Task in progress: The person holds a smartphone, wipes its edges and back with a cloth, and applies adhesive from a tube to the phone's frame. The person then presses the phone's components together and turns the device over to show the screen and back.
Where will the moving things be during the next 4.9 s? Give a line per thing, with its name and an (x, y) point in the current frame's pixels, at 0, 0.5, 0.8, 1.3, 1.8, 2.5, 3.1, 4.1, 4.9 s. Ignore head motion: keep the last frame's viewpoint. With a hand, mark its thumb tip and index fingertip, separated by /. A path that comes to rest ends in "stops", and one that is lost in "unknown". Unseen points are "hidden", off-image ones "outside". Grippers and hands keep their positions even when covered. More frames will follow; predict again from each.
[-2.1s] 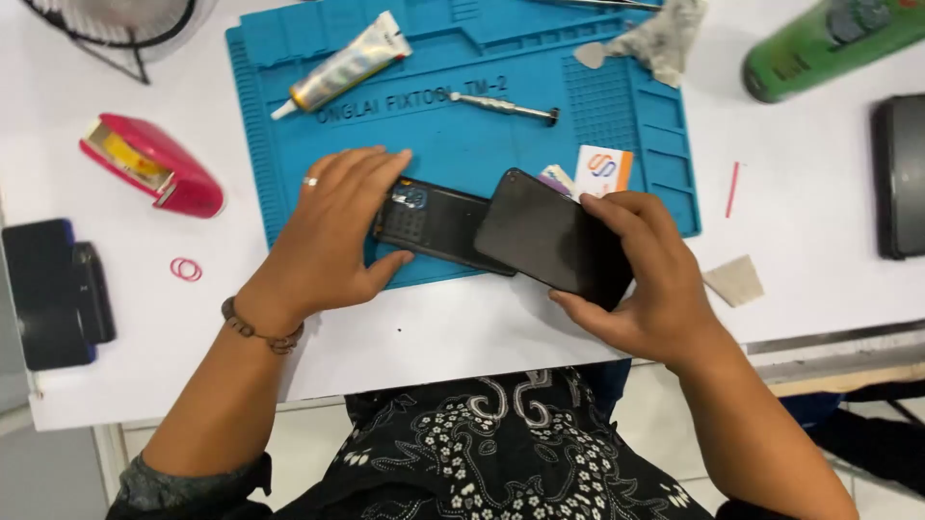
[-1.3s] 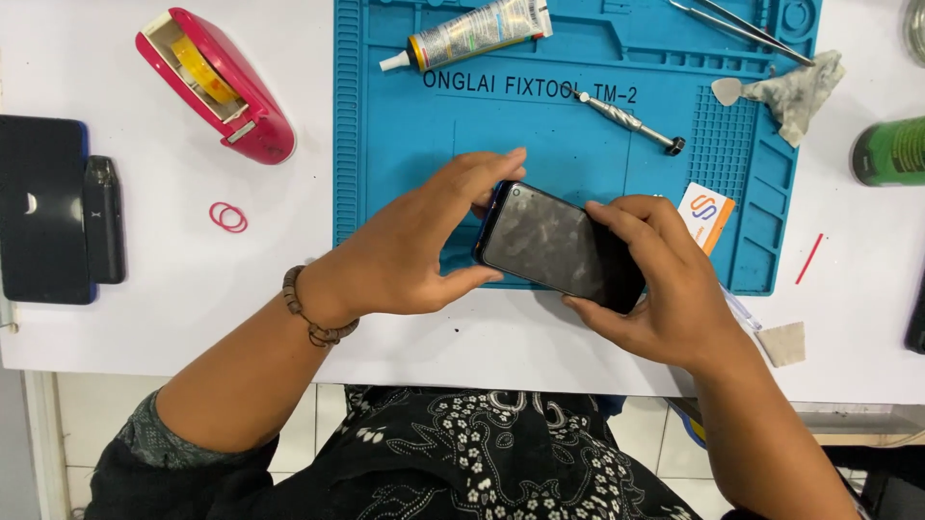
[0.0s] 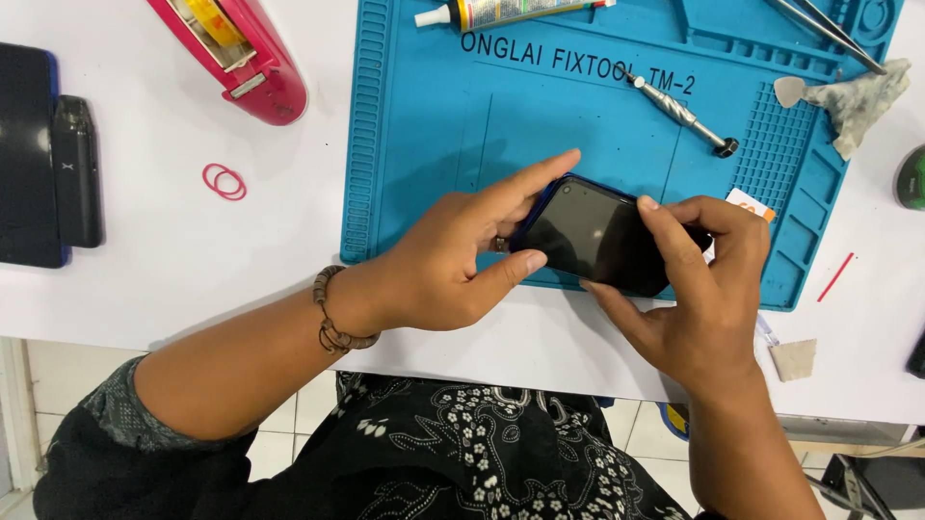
smartphone with black screen: (600, 238) (574, 251) (571, 251) (573, 252) (590, 272) (578, 273) (579, 272) (622, 294) (638, 314)
left hand: (542, 256)/(573, 155) (541, 230)/(559, 210) (536, 227)/(559, 214) (532, 225)/(556, 215) (532, 246)/(561, 235) (568, 284)/(576, 260) (567, 279)/(575, 263) (631, 307)/(633, 287) (649, 326)/(643, 311)
right hand: (592, 271)/(648, 201) (572, 263)/(605, 228) (570, 260)/(599, 227) (567, 257)/(595, 227) (664, 271)/(640, 248) (620, 283)/(610, 264) (579, 283)/(587, 258) (644, 298)/(646, 280) (649, 315)/(646, 304)

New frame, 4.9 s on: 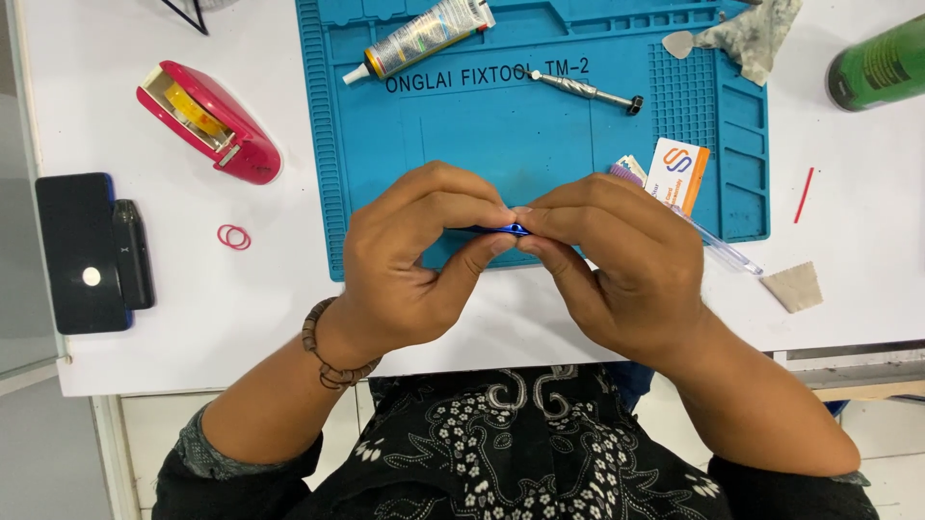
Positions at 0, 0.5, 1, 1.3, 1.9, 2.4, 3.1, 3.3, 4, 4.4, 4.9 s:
smartphone with black screen: (509, 230) (505, 237) (522, 281) (509, 284) (502, 273) (496, 259) (473, 253) (471, 254) (497, 246) (507, 247) (550, 243)
left hand: (506, 230)/(506, 223) (505, 240)/(510, 219) (519, 292)/(523, 273) (513, 290)/(520, 281) (520, 303)/(526, 268) (505, 294)/(488, 229) (464, 258)/(461, 248) (474, 269)/(464, 240) (495, 262)/(487, 244) (493, 251)/(492, 245) (536, 244)/(550, 231)
right hand: (526, 232)/(523, 224) (521, 247)/(522, 227) (545, 272)/(537, 255) (556, 276)/(538, 262) (552, 281)/(544, 257) (519, 264)/(517, 234) (474, 262)/(477, 231) (487, 264)/(490, 235) (504, 254)/(507, 233) (506, 261)/(509, 226) (561, 249)/(552, 233)

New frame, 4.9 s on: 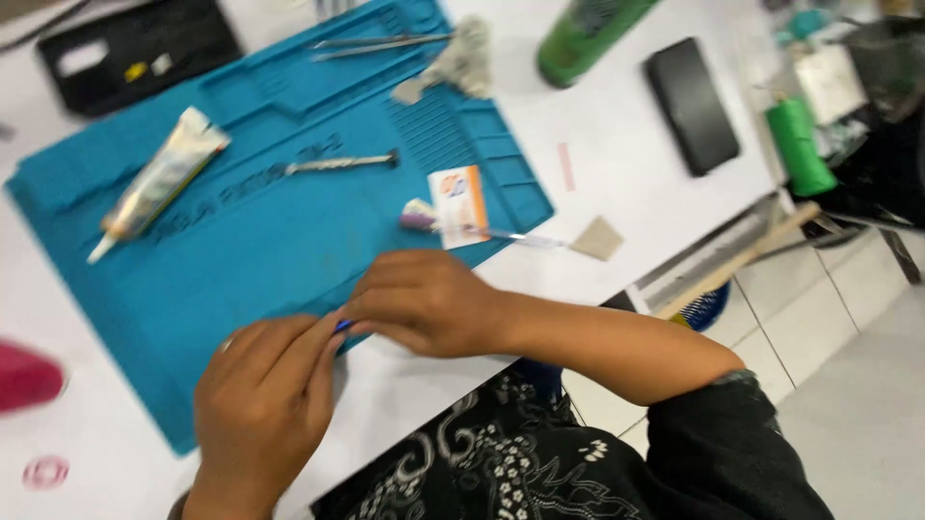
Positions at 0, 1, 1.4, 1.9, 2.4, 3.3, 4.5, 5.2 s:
smartphone with black screen: (343, 326) (355, 329) (344, 337) (316, 362) (309, 363) (294, 390) (291, 387) (285, 386)
left hand: (332, 333)/(340, 315) (345, 342)/(342, 324) (333, 344)/(340, 337) (297, 379)/(290, 360) (283, 384)/(275, 370) (289, 411)/(267, 384) (190, 441)/(239, 400) (201, 386)/(224, 348)
right hand: (349, 329)/(340, 316) (357, 340)/(342, 319) (350, 338)/(339, 326) (321, 365)/(300, 353) (322, 385)/(309, 329) (316, 385)/(313, 363) (350, 369)/(348, 343) (332, 418)/(313, 337)

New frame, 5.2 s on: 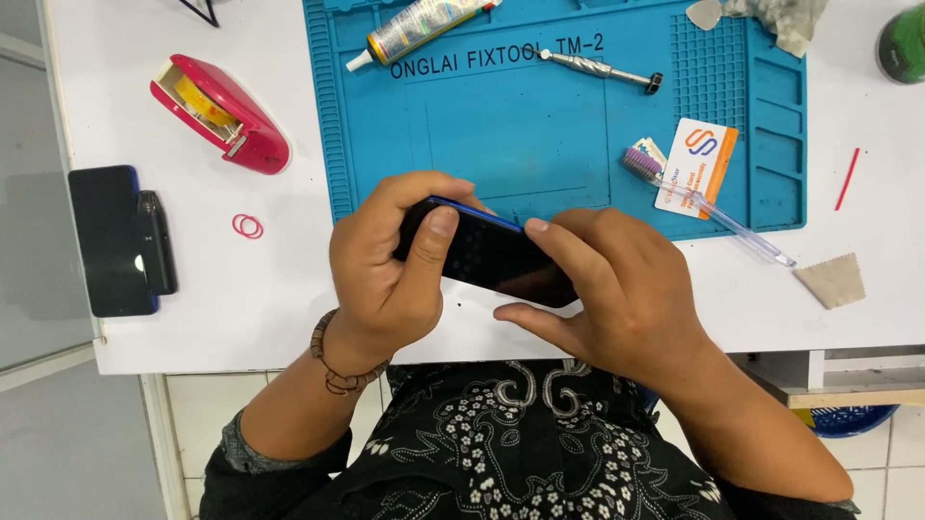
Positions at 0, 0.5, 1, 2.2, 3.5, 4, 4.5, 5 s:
smartphone with black screen: (491, 256) (505, 239) (521, 263) (539, 239) (546, 257) (550, 281) (538, 287) (511, 271)
left hand: (443, 213)/(465, 190) (407, 232)/(470, 148) (456, 293)/(513, 203) (447, 287)/(494, 194) (487, 305)/(516, 232) (487, 331)/(530, 267) (483, 330)/(531, 257) (486, 247)/(505, 235)
right hand: (497, 308)/(537, 224) (510, 314)/(559, 198) (515, 315)/(568, 212) (527, 293)/(605, 196) (529, 321)/(598, 208) (532, 321)/(602, 226) (527, 309)/(595, 227) (507, 300)/(548, 236)

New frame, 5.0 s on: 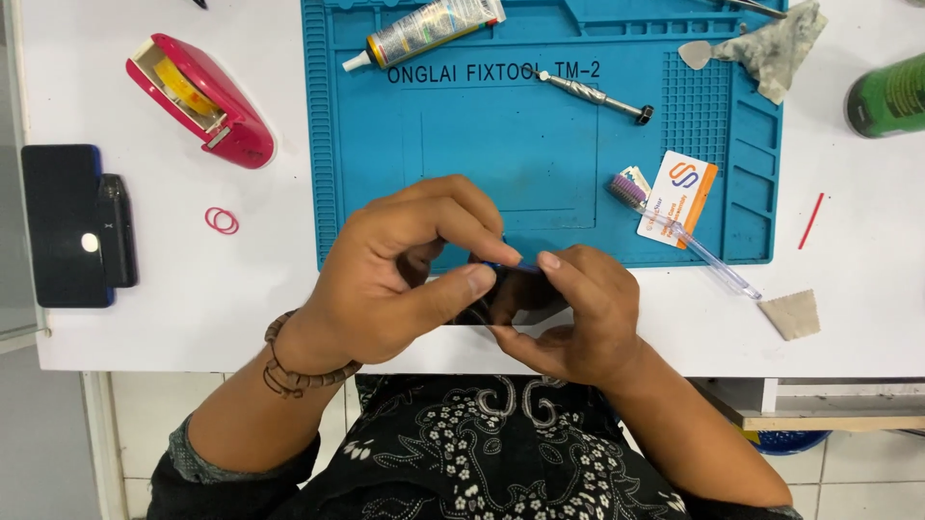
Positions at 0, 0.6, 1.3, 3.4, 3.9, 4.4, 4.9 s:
smartphone with black screen: (506, 293) (495, 265) (484, 212) hidden hidden (589, 213) (542, 224)
stained grey-white cloth: (776, 48) (776, 48) (776, 48) hidden hidden outside (716, 333)
left hand: (488, 271)/(507, 261) (470, 206)/(495, 217) (446, 220)/(458, 201) unknown
right hand: (494, 317)/(543, 260) (491, 293)/(538, 230) (491, 329)/(551, 215) unknown

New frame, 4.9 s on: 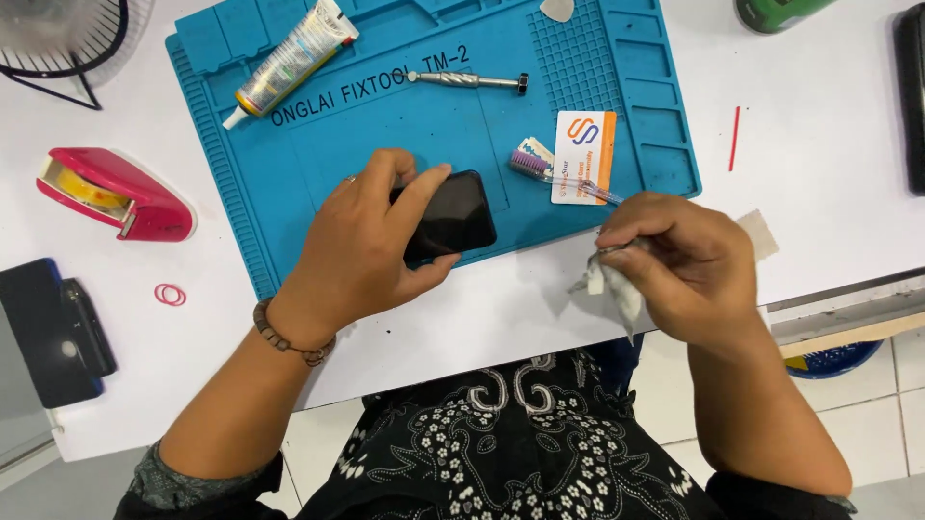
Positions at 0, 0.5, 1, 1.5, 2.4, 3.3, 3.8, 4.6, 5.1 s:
smartphone with black screen: (441, 217) (442, 270) (429, 264) (432, 266) (426, 272) (436, 285) (419, 276) (390, 262) (378, 251)
stained grey-white cloth: (614, 285) (507, 286) (487, 278) (480, 288) (466, 282) (522, 305) (509, 310) (455, 285) (408, 297)
left hand: (456, 249)/(442, 171) (489, 289)/(467, 207) (486, 287)/(460, 217) (475, 300)/(458, 217) (477, 299)/(453, 216) (468, 313)/(447, 235) unknown
right hand: (611, 249)/(607, 243) (504, 266)/(516, 251) (492, 254)/(493, 241) (486, 264)/(485, 248) (467, 245)/(488, 251) (469, 266)/(511, 271) (474, 271)/(466, 255) (433, 227)/(428, 198) (421, 249)/(446, 234)

